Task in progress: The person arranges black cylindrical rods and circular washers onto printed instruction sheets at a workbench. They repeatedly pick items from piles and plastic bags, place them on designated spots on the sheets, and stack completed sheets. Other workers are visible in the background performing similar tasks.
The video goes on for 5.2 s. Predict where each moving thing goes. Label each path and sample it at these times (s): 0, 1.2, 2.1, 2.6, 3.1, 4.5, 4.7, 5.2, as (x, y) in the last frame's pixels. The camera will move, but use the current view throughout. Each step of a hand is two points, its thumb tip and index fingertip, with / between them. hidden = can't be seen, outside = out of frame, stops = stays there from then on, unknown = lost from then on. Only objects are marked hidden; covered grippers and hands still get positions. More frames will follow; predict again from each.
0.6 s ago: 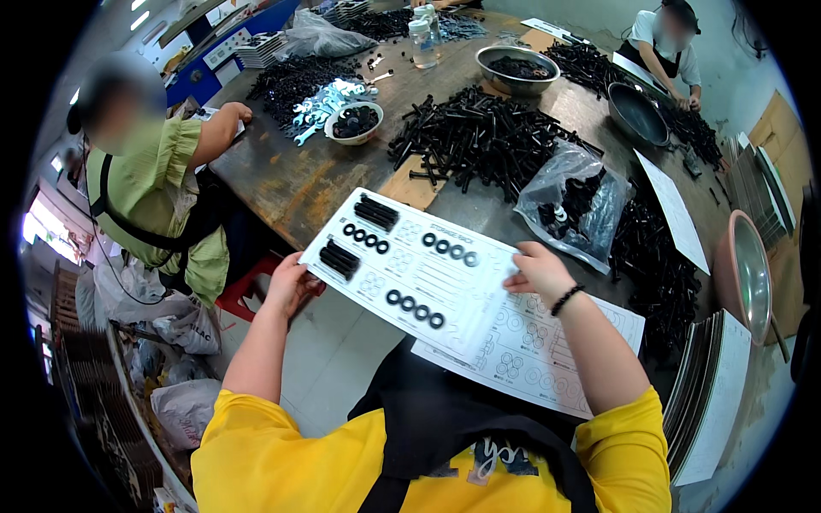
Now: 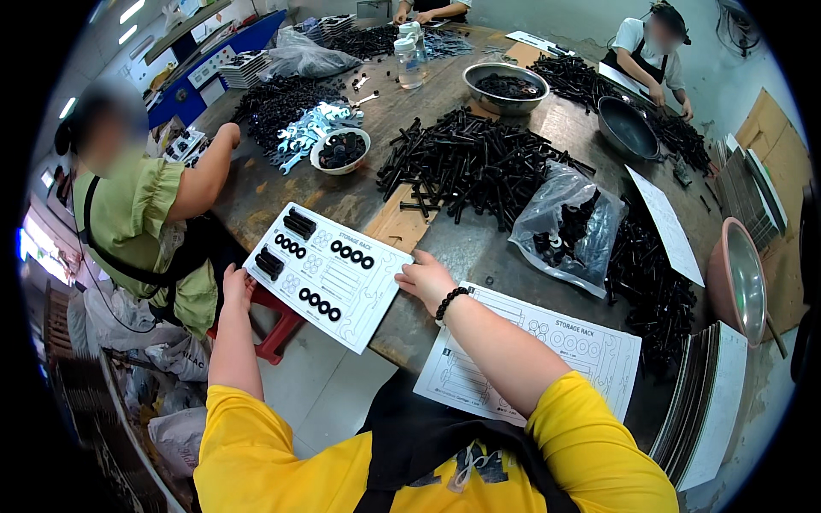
instruction sheet filled with black bolts and washers: (327, 274) (249, 184) stops
bunch of long black bolts: hidden hidden (487, 305) (461, 332) (517, 320) (514, 317) stops
pair of long black bolts: hidden hidden (549, 334) (598, 370) (563, 320) hidden hidden hidden
left hand: (244, 268)/(234, 262) (411, 210)/(412, 199) (478, 309)/(484, 295) (451, 337)/(451, 322) (496, 315)/(506, 303) (493, 329)/(510, 303) (485, 327)/(502, 296) (612, 315)/(632, 296)
right hand: (400, 265)/(414, 253) (566, 351)/(559, 342) (560, 344)/(563, 339) (596, 383)/(594, 375) (560, 328)/(565, 318) (591, 318)/(574, 298) (591, 346)/(588, 336) (651, 332)/(670, 329)

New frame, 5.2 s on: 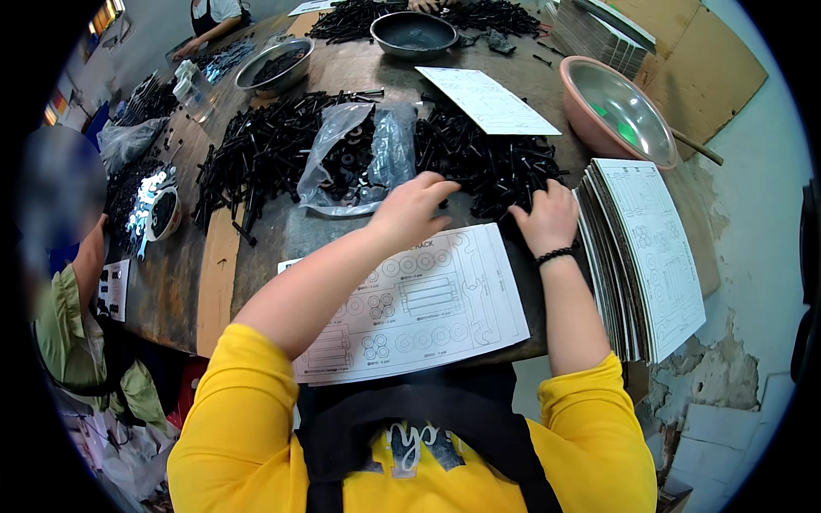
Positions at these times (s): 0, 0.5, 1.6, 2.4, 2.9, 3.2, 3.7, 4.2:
bunch of black bolts: hidden hidden (333, 333) (326, 344) (333, 343) (330, 342) (336, 351) (336, 347)
left hand: (442, 219)/(453, 188) (488, 194)/(491, 182) (324, 360)/(323, 342) (321, 358)/(318, 338) (319, 361)/(316, 344) (318, 360)/(315, 328) (341, 368)/(332, 332) (326, 371)/(325, 336)
right hand: (515, 210)/(538, 196) (512, 211)/(526, 198) (389, 298)/(373, 268) (356, 378)/(350, 370) (352, 361)/(350, 341) (358, 358)/(351, 336) (365, 328)/(347, 300) (365, 363)/(363, 360)

